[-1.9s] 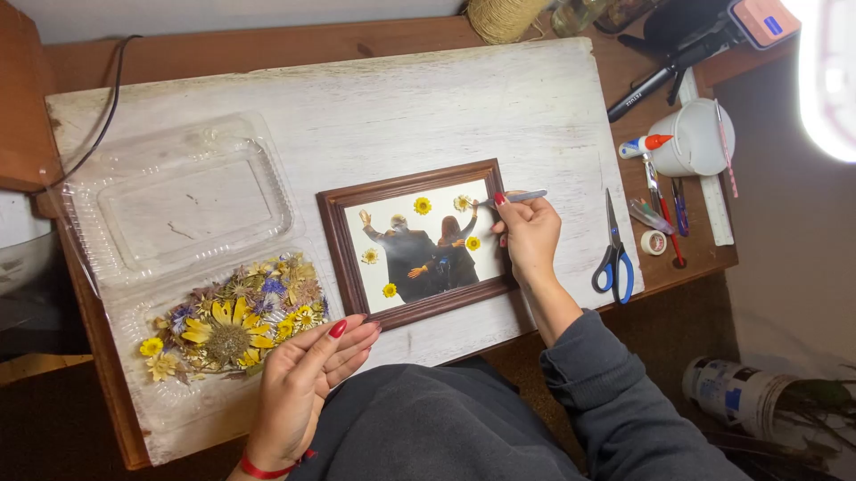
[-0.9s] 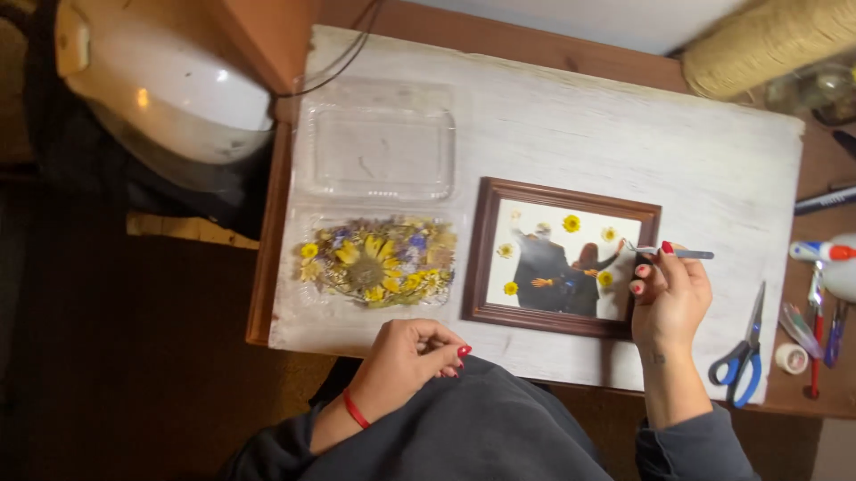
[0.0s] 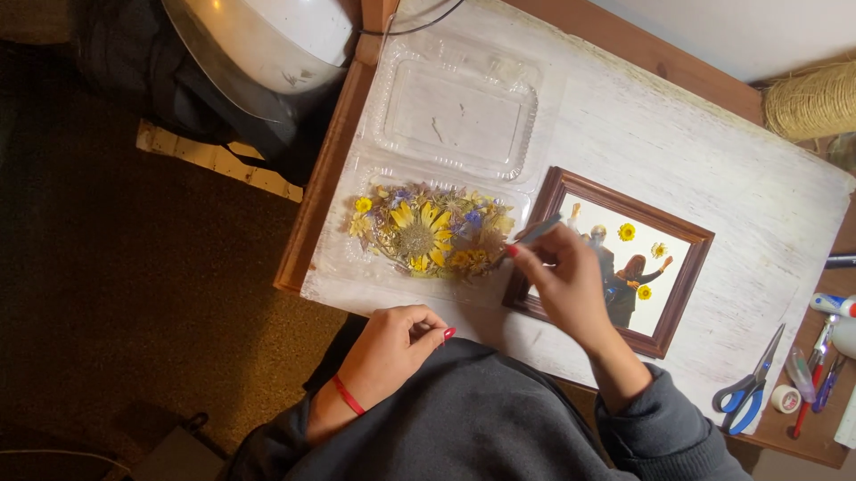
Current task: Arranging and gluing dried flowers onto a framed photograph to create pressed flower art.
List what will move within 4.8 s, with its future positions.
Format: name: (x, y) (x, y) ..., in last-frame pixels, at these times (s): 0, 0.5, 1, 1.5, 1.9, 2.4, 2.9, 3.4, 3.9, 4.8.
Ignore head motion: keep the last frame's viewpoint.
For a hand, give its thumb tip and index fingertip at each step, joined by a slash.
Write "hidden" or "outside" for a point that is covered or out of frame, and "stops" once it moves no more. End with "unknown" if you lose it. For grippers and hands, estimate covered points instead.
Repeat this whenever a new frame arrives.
metal tweezers: (527, 239) (471, 254) (458, 303) (463, 301) (542, 252) (601, 280) (612, 304) (641, 331) (627, 327) (611, 262)
slender green dried leaf: hidden hidden hidden (440, 276) (468, 266) (539, 310) (559, 338) (602, 343) (581, 338) (560, 264)
left hand: (446, 334)/(444, 333) (440, 333)/(439, 329) (423, 321)/(424, 313) (422, 320)/(424, 313) (426, 317)/(430, 311) (490, 309)/(498, 295) (542, 323)/(550, 312) (582, 392)/(595, 377) (583, 391)/(599, 373) (544, 334)/(551, 296)
right hand: (517, 251)/(526, 249) (470, 269)/(481, 256) (467, 310)/(461, 304) (464, 301)/(462, 295) (531, 260)/(536, 260) (592, 289)/(589, 275) (604, 313)/(601, 302) (642, 337)/(636, 326) (622, 333)/(617, 324) (601, 265)/(603, 264)

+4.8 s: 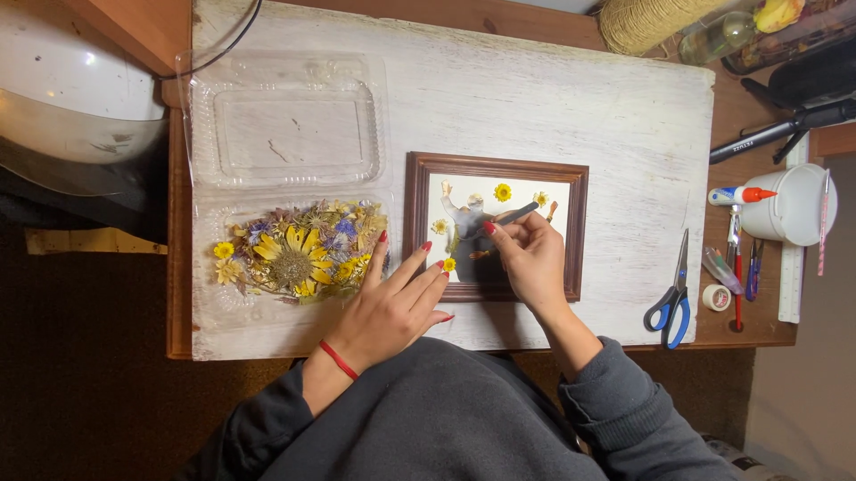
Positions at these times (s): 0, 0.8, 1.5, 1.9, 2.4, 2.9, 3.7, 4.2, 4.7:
metal tweezers: (500, 222) (495, 221) (496, 223) (496, 223) (510, 222) (522, 212) (350, 249) (313, 256) (313, 256)
left hand: (447, 316)/(442, 278) (457, 327)/(449, 263) (454, 324)/(449, 263) (455, 325)/(449, 264) (455, 326)/(450, 265) (394, 343)/(389, 310) (314, 378)/(294, 380) (289, 370)/(273, 369) (286, 366)/(277, 366)
right hand: (491, 229)/(495, 226) (487, 227)/(488, 223) (488, 229)/(489, 225) (489, 229)/(490, 224) (498, 227)/(501, 227) (516, 217)/(517, 219) (343, 265)/(363, 259) (310, 272)/(328, 261) (312, 272)/(331, 259)

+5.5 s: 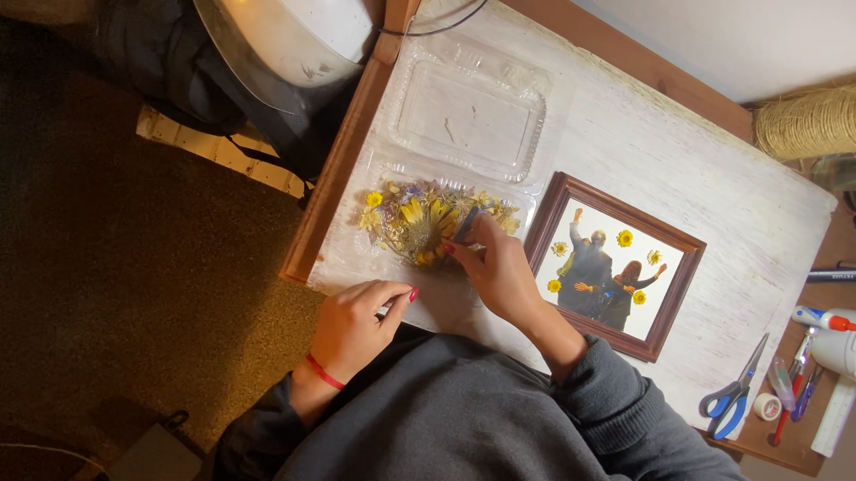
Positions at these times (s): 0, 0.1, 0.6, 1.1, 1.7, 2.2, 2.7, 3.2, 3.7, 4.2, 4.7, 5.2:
metal tweezers: (460, 232) (459, 231) (488, 325) (571, 356) (635, 344) (649, 348) (685, 311) (695, 304) (699, 301) (680, 289) (671, 258) (658, 250)
small pointed green dried leaf: hidden hidden (459, 283) (521, 297) (582, 320) (598, 330) (636, 319) (642, 299) (650, 285) (633, 281) (634, 277) (625, 274)
left hand: (407, 296)/(406, 290) (407, 295)/(404, 289) (418, 268)/(443, 279) (507, 301)/(519, 295) (583, 327)/(587, 312) (607, 347)/(607, 321) (586, 329)/(586, 313) (586, 329)/(586, 315) (582, 327)/(581, 314) (580, 328)/(580, 313) (576, 329)/(576, 313) (563, 325)/(566, 313)
right hand: (453, 246)/(471, 241) (453, 246)/(469, 242) (487, 311)/(497, 312) (559, 357)/(571, 356) (629, 346)/(632, 337) (646, 349)/(647, 343) (677, 315)/(681, 308) (683, 304)/(686, 302) (690, 297)/(696, 299) (672, 286)/(676, 288) (668, 265)/(666, 257) (653, 259)/(652, 255)

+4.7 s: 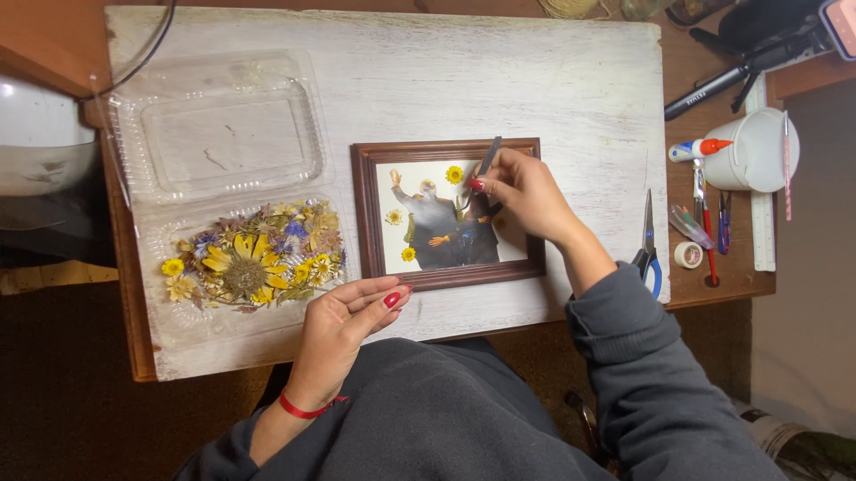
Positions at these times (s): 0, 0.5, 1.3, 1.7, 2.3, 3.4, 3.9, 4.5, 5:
metal tweezers: (481, 171) (467, 170) (471, 172) (472, 171) (474, 170) (488, 170) (362, 222) (300, 251) (310, 246)
small pointed green dried leaf: (460, 207) (451, 208) (450, 208) (449, 207) (448, 206) (433, 211) stops
left hand: (389, 299)/(397, 279) (371, 304)/(383, 285) (439, 302)/(442, 274) (460, 295)/(457, 233) (462, 293)/(453, 231) (371, 341)/(376, 328) (316, 364)/(321, 355) (265, 380)/(266, 367) (265, 375)/(261, 368)
right hand: (481, 180)/(478, 173) (466, 182)/(466, 177) (469, 182)/(471, 179) (469, 182)/(466, 175) (470, 181)/(466, 173) (481, 176)/(483, 174) (362, 233)/(366, 228) (299, 266)/(306, 256) (303, 262)/(310, 249)

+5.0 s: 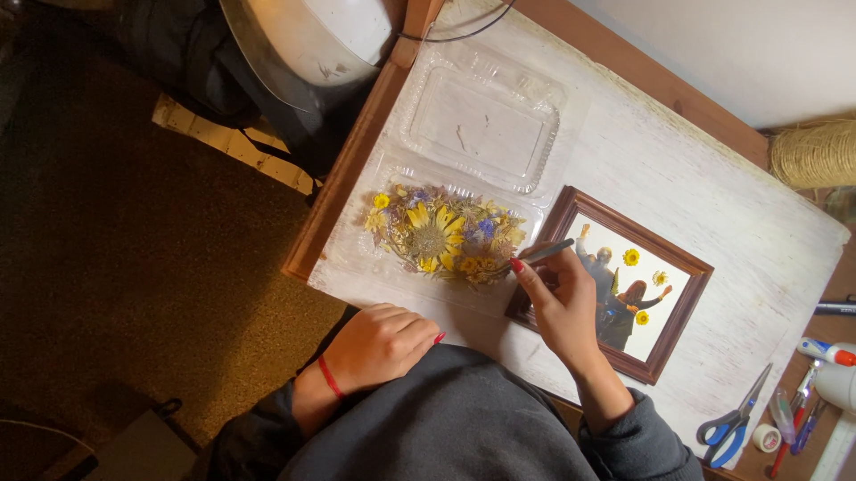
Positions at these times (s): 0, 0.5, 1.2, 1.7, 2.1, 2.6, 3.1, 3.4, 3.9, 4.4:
metal tweezers: (530, 257) (549, 252) (535, 214) (539, 213) (540, 214) (533, 244) (506, 251) stops
left hand: (434, 340)/(431, 332) (435, 345)/(420, 339) (441, 341)/(426, 336) (439, 339)/(423, 334) (441, 338)/(425, 334) (440, 336)/(424, 332) (442, 338)/(425, 332) (436, 338)/(418, 334) (435, 340)/(416, 338) (440, 280)/(433, 276)
right hand: (518, 266)/(524, 257) (538, 259)/(544, 251) (524, 220)/(533, 214) (527, 217)/(534, 214) (528, 217)/(535, 215) (525, 251)/(531, 251) (499, 261)/(509, 258) (499, 268)/(511, 268) (502, 261)/(508, 257) (495, 260)/(504, 257)

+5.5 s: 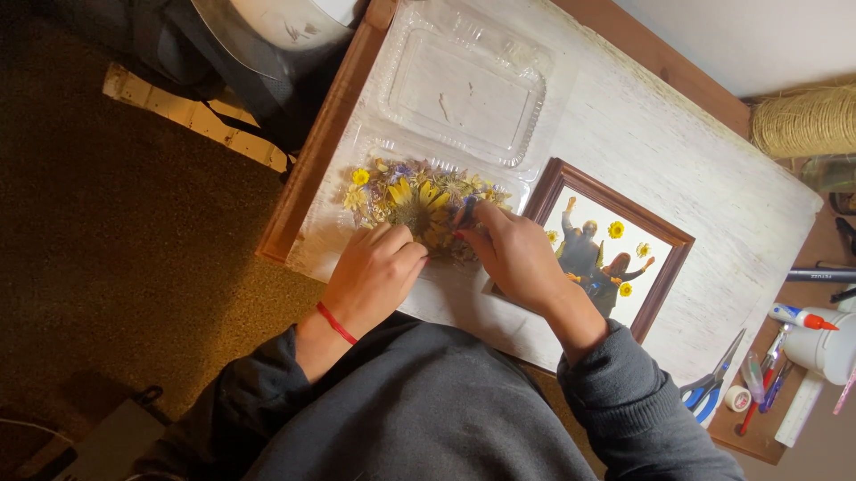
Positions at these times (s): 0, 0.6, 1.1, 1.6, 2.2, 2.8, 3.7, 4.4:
metal tweezers: (463, 220) (479, 216) (500, 211) (508, 211) (501, 305) (526, 307) (636, 297) (630, 295)
small olive dried leaf sprig: hidden hidden hidden (468, 238) (479, 244) (519, 254) (604, 267) (606, 259)
left hand: (425, 263)/(420, 255) (420, 254)/(416, 250) (421, 255)/(429, 250) (443, 234)/(445, 213) (444, 235)/(446, 222) (483, 246)/(483, 232) (493, 241)/(506, 241) (483, 242)/(496, 240)
right hand: (466, 235)/(480, 224) (476, 232)/(485, 222) (493, 231)/(502, 228) (496, 224)/(504, 221) (503, 299)/(506, 294) (532, 307)/(529, 296) (632, 291)/(633, 293) (623, 285)/(628, 292)

